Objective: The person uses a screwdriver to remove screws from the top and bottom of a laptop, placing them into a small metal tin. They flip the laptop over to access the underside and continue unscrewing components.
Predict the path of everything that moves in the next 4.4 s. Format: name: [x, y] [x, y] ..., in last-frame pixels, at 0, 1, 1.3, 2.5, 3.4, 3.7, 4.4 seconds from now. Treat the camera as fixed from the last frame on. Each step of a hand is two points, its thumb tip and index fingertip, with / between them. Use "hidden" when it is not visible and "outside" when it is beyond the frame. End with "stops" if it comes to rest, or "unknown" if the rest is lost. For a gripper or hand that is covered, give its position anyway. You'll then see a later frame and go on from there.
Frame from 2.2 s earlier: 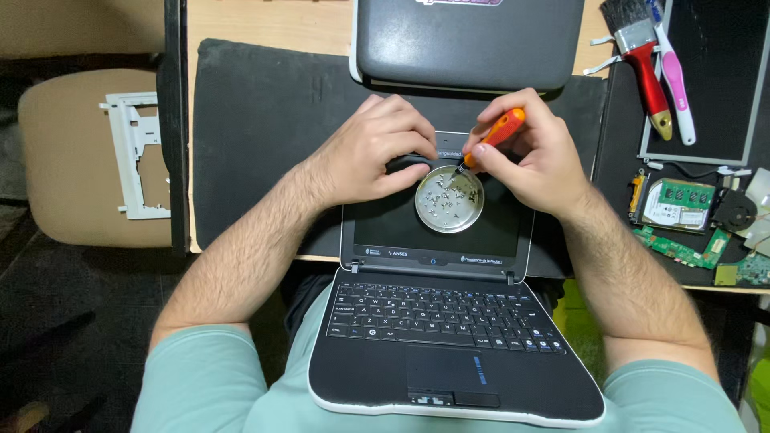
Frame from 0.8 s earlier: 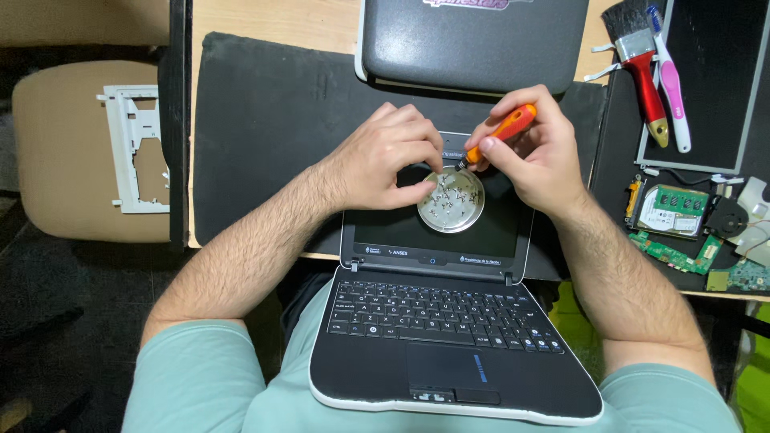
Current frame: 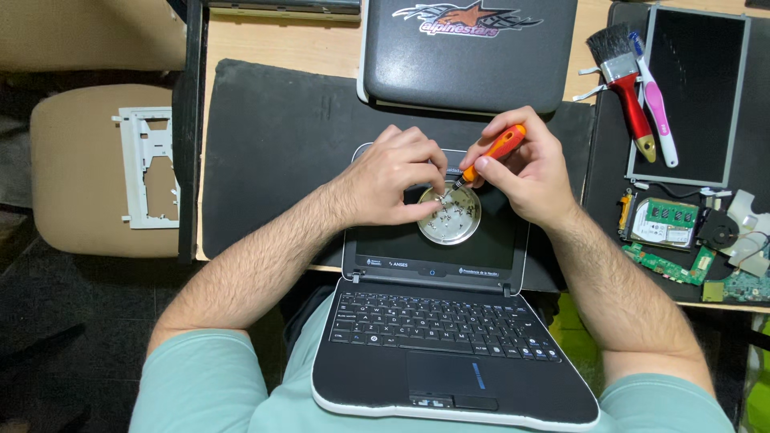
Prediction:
orange-handled screwdriver: [493, 154] [513, 149] [508, 153] [506, 158] [520, 138] [425, 132] [374, 129]
left hand: [441, 204]/[434, 193] [447, 181]/[443, 184] [445, 177]/[441, 180] [441, 179]/[433, 180] [417, 147]/[417, 151] [343, 155]/[356, 150] [352, 159]/[357, 151]
right hand: [475, 159]/[487, 131] [497, 150]/[520, 133] [493, 152]/[516, 137] [479, 168]/[512, 147] [498, 143]/[538, 112] [408, 148]/[417, 107] [369, 143]/[359, 104]

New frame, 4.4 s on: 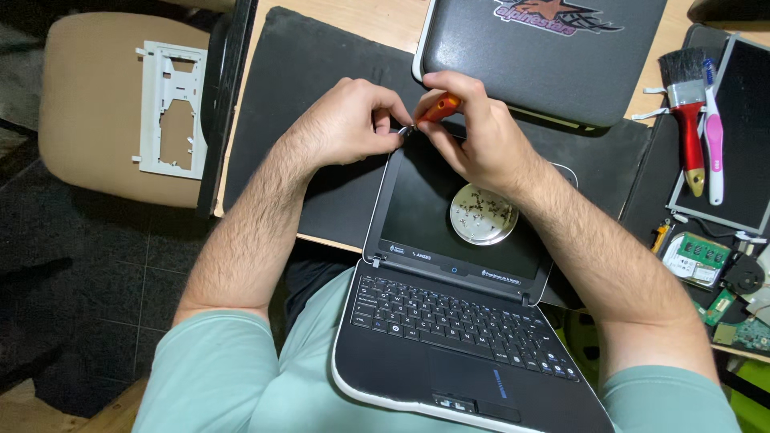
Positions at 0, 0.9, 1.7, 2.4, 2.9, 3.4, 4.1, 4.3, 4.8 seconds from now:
orange-handled screwdriver: [437, 111] [412, 125] hidden hidden hidden hidden hidden hidden hidden
left hand: [398, 138]/[405, 131] [403, 130]/[377, 134] [404, 130]/[403, 127] [406, 128]/[394, 132] [409, 145]/[408, 117] [407, 134]/[395, 126] [413, 128]/[411, 122] [407, 139]/[409, 130] [403, 130]/[398, 128]
right hand: [424, 124]/[431, 80] [416, 121]/[410, 115] [421, 119]/[417, 110] [414, 107]/[419, 107] [406, 107]/[405, 89] [400, 107]/[412, 95] [421, 109]/[419, 107] [416, 111]/[415, 110] [401, 117]/[406, 104]

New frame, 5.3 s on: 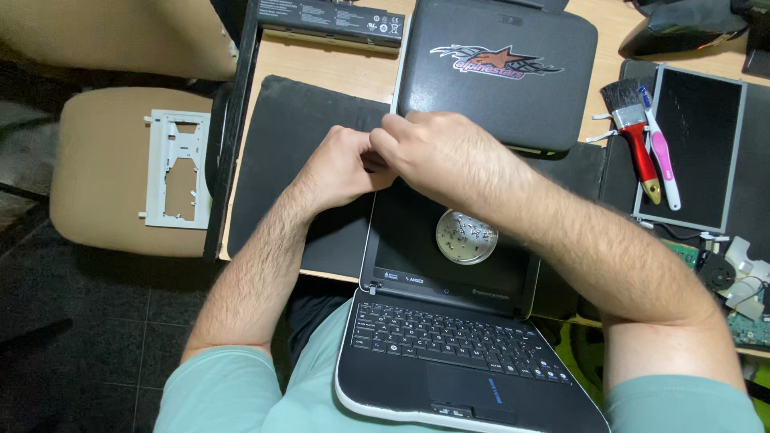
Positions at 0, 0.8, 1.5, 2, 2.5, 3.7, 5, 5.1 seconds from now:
orange-handled screwdriver: hidden hidden hidden [548, 201] [531, 222] [546, 217] [577, 310] [575, 309]
left hand: [391, 173]/[391, 170] [386, 173]/[382, 172] [376, 170]/[374, 172] [441, 183]/[434, 188] [456, 282]/[492, 206] [485, 232]/[478, 226] [477, 304]/[498, 303] [477, 305]/[496, 306]
right hand: [393, 153]/[395, 143] [389, 150]/[400, 153] [397, 159]/[406, 162] [529, 199]/[539, 195] [509, 216]/[525, 212] [533, 209]/[543, 210] [558, 302]/[568, 303] [556, 302]/[567, 304]

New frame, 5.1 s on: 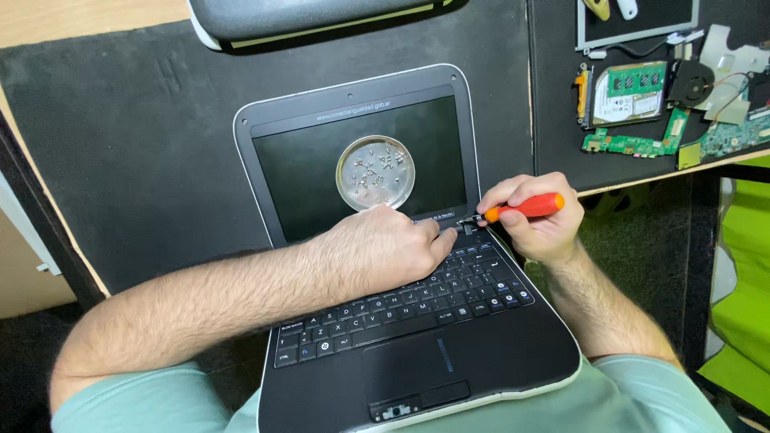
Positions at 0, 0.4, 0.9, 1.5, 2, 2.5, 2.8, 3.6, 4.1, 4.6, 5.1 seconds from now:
orange-handled screwdriver: [522, 209] [515, 215] [479, 224] [471, 229] [475, 228] hidden hidden hidden hidden hidden hidden
right hand: [498, 211]/[513, 204] [489, 213]/[505, 209] [488, 244]/[493, 222] [512, 234]/[508, 248] [487, 250]/[500, 235] [510, 233]/[500, 244] [532, 236]/[505, 241] [510, 231]/[505, 247] [516, 234]/[506, 239] [502, 234]/[497, 237] [500, 240]/[508, 244]

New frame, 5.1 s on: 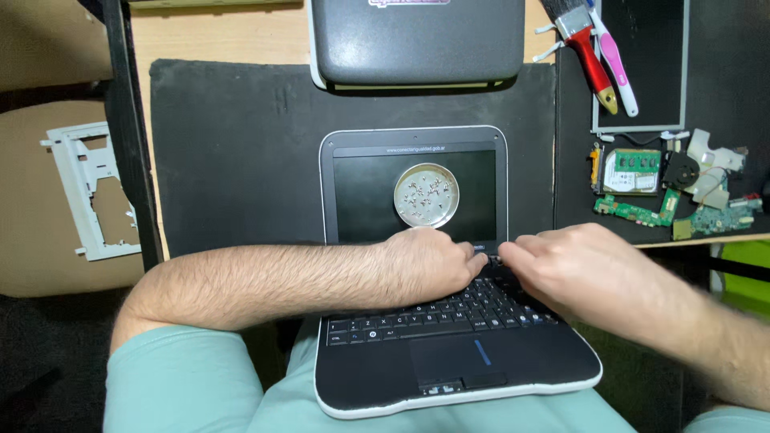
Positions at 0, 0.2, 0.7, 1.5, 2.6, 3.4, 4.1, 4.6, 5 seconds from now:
orange-handled screwdriver: hidden [545, 237] [496, 125] [471, 152] [479, 147] [485, 146] [495, 141] [492, 145] [526, 120]
left hand: [442, 263]/[474, 258] [447, 263]/[453, 265] [403, 148]/[378, 160] [419, 192]/[419, 186] [436, 196]/[424, 194] [440, 187]/[431, 193] [442, 188]/[440, 179] [441, 185]/[434, 186] [451, 194]/[440, 168]
right hand: [526, 273]/[534, 275] [537, 253]/[541, 241] [476, 128]/[478, 137] [443, 171]/[459, 146] [452, 172]/[472, 142] [456, 167]/[481, 138] [464, 162]/[492, 133] [460, 166]/[486, 139] [495, 128]/[527, 102]

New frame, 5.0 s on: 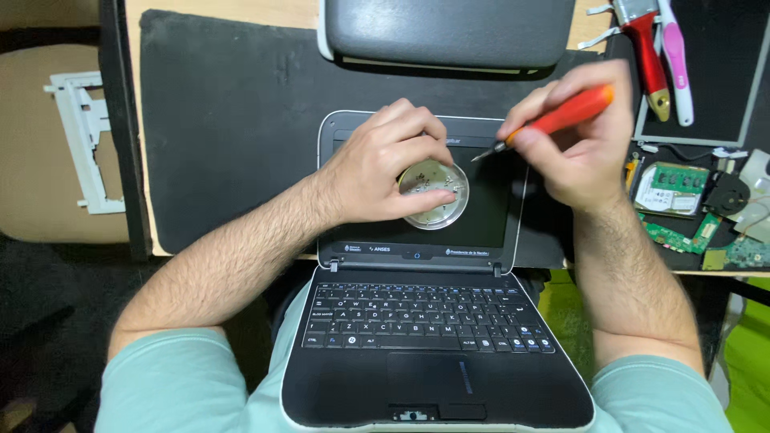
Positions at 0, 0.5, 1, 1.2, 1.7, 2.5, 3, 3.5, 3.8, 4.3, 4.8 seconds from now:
orange-handled screwdriver: [553, 120] [609, 116] [592, 118] [590, 119] [554, 126] [547, 131] [532, 129] [542, 128] [541, 127] [538, 126] [531, 130]
left hand: [455, 195]/[447, 164] [513, 209]/[497, 147] [506, 204]/[499, 143] [502, 196]/[498, 148] [508, 188]/[505, 144] [503, 198]/[504, 142] [498, 200]/[493, 146] [503, 199]/[498, 143] stops
right hand: [516, 125]/[559, 99] [576, 108]/[626, 85] [559, 113]/[604, 87] [555, 115]/[596, 99] [550, 137]/[559, 114] [589, 135]/[571, 127] [542, 122]/[585, 134] [564, 129]/[572, 125] [551, 130]/[570, 120] [546, 128]/[570, 132] [532, 128]/[568, 113]

